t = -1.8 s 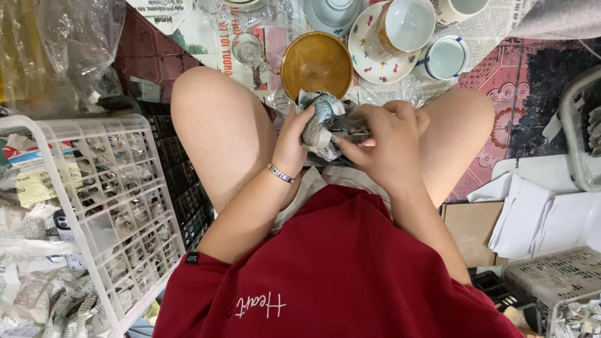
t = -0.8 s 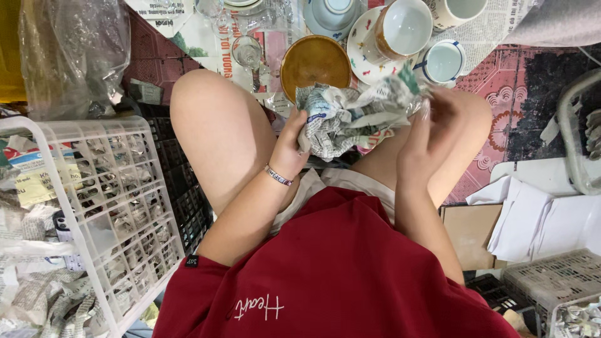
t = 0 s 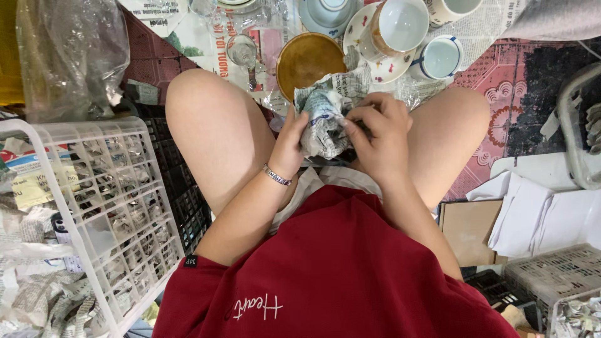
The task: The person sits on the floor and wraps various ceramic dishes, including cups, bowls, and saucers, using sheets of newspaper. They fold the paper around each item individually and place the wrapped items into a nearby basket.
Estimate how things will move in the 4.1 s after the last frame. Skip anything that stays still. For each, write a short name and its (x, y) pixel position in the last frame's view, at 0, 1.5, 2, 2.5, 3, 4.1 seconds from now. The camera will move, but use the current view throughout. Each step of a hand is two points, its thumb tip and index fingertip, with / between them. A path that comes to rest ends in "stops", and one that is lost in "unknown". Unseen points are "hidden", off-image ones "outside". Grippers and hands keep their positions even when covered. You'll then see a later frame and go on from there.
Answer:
left hand: (307, 112)/(312, 89) (282, 105)/(303, 94) (293, 106)/(313, 94) (290, 100)/(314, 97) (296, 101)/(322, 96) (265, 101)/(292, 94)
right hand: (345, 126)/(350, 117) (344, 131)/(344, 116) (351, 137)/(354, 120) (357, 132)/(365, 113) (322, 156)/(328, 121) (294, 206)/(290, 199)

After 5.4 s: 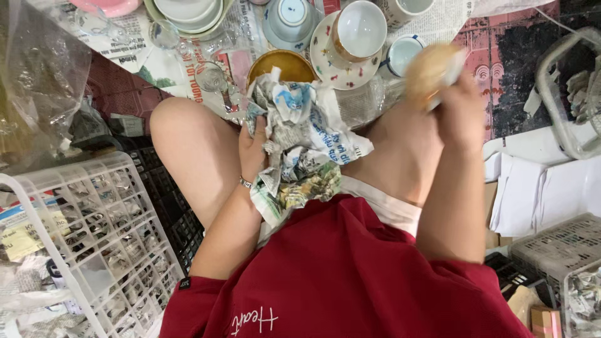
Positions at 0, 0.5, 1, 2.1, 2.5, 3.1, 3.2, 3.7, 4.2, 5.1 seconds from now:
crumpled newspaper sheet: (300, 146) (305, 144) (307, 143) (307, 184) (312, 181) (298, 164) (298, 165) (294, 150) (283, 168) (292, 131)
orange teacup with white interior: (436, 75) (465, 19) (438, 25) stops
left hand: (260, 121)/(264, 112) (272, 121)/(277, 115) (270, 121)/(273, 110) (226, 161)/(275, 133) (284, 162)/(285, 142) (259, 168)/(257, 133) (265, 172)/(261, 129) (274, 154)/(269, 139) (258, 146)/(246, 131) (253, 140)/(246, 121)
right hand: (434, 89)/(437, 67) (459, 31)/(468, 22) (465, 45)/(485, 33) (351, 160)/(338, 140) (357, 170)/(347, 146) (348, 155)/(343, 148) (340, 153)/(336, 145) (318, 160)/(332, 144) (300, 204)/(274, 205) (415, 115)/(412, 109)

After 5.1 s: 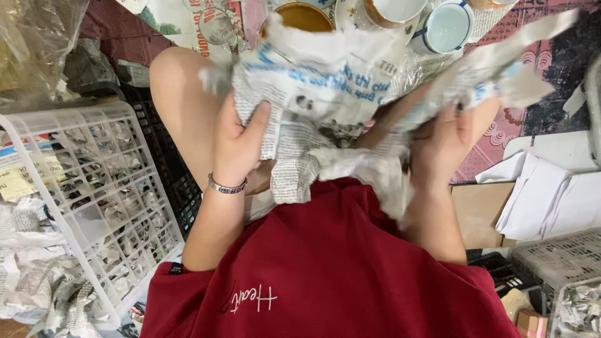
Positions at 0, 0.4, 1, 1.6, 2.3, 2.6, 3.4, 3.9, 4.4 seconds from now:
crumpled newspaper sheet: (310, 103) (170, 170) (216, 132) (294, 144) (289, 148) (288, 153) (302, 168) (303, 169) (310, 133)
left hand: (266, 106)/(261, 84) (254, 98)/(235, 66) (285, 125)/(283, 94) (313, 121)/(327, 96) (303, 128)/(322, 106) (297, 125)/(317, 103) (288, 114)/(314, 94) (290, 131)/(319, 113) (271, 91)/(308, 79)
right hand: (449, 105)/(447, 97) (493, 133)/(479, 134) (448, 130)/(428, 137) (341, 117)/(357, 112) (341, 156)/(351, 104) (321, 157)/(323, 115) (340, 151)/(326, 119) (350, 156)/(339, 105) (360, 140)/(384, 88)

